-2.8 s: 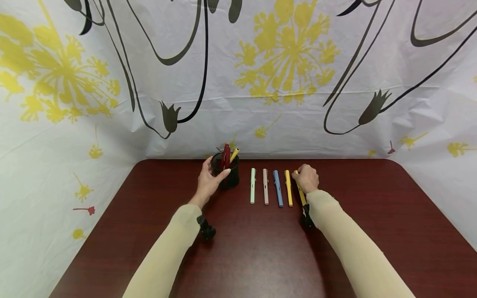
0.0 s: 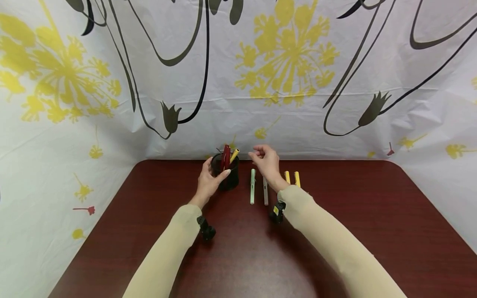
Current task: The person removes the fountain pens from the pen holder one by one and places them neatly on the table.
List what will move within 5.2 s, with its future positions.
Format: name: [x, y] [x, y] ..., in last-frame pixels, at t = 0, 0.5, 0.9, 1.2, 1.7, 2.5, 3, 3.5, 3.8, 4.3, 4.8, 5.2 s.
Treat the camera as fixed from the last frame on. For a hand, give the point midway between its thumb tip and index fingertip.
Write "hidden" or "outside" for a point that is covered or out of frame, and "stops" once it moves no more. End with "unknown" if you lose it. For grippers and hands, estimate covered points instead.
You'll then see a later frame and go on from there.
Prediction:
dark red fountain pen: [228, 159] [228, 159] [227, 158] [227, 159] [225, 157] [223, 155] [222, 153] [222, 153] [222, 154] [224, 157] [227, 157] [233, 150]
right hand: [255, 151] [239, 151] [235, 151] [234, 151] [232, 151] [227, 150] [226, 150] [226, 151] [227, 151] [228, 151] [233, 146] [241, 136]

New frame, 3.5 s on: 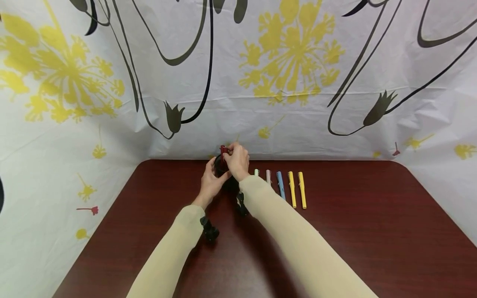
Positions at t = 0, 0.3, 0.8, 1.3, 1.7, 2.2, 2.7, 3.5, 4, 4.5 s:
dark red fountain pen: [225, 153] [225, 154] [227, 157] [230, 157] [237, 150] [255, 143] [272, 151] [305, 168] [312, 180] [314, 186]
right hand: [229, 151] [230, 151] [231, 151] [236, 146] [245, 136] [267, 126] [284, 133] [314, 150] [318, 162] [319, 167]

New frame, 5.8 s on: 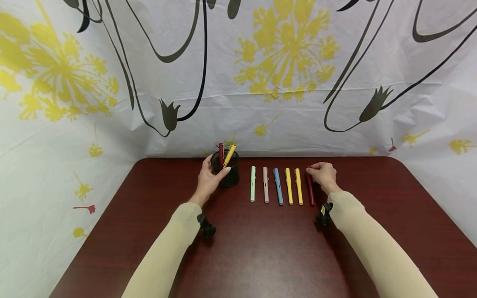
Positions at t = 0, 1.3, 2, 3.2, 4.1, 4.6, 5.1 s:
right hand: [313, 169] [312, 172] [312, 172] [314, 164] [253, 147] [232, 147] [227, 149]

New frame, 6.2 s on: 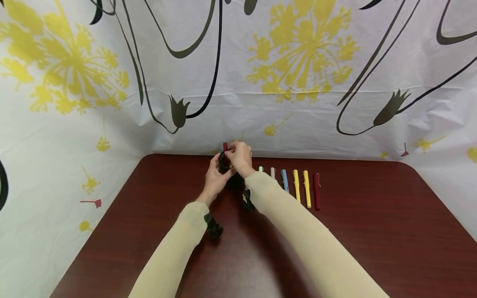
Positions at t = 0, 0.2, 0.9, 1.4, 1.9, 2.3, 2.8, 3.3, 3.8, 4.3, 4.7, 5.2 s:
dark red fountain pen: [227, 154] [226, 153] [223, 153] [224, 153] [231, 151] [241, 144] [251, 143] [259, 141] [268, 143] [278, 147] [288, 151] [299, 156]
right hand: [230, 149] [229, 150] [226, 153] [226, 151] [235, 142] [249, 132] [261, 130] [271, 130] [281, 131] [291, 135] [301, 138] [312, 143]

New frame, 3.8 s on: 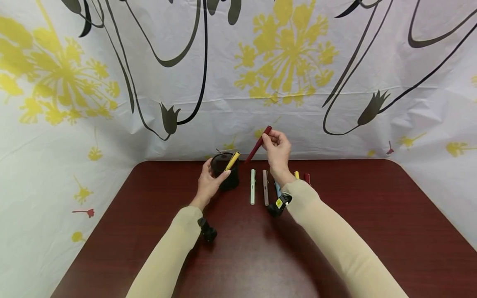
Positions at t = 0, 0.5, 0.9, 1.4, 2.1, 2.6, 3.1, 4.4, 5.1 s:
dark red fountain pen: [257, 145] [267, 148] [277, 152] [288, 157] [301, 162] [310, 167] [315, 172] [321, 185] [321, 188]
right hand: [269, 133] [279, 137] [288, 139] [300, 144] [312, 148] [320, 152] [325, 157] [325, 169] [324, 173]

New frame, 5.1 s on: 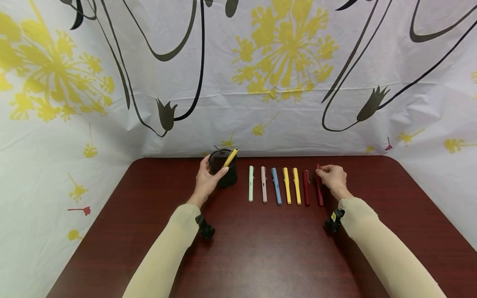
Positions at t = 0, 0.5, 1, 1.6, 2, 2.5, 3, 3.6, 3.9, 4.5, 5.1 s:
right hand: [323, 170] [322, 172] [321, 173] [320, 175] [320, 175] [320, 174] [320, 174] [324, 165] [316, 158] [274, 150] [248, 151]

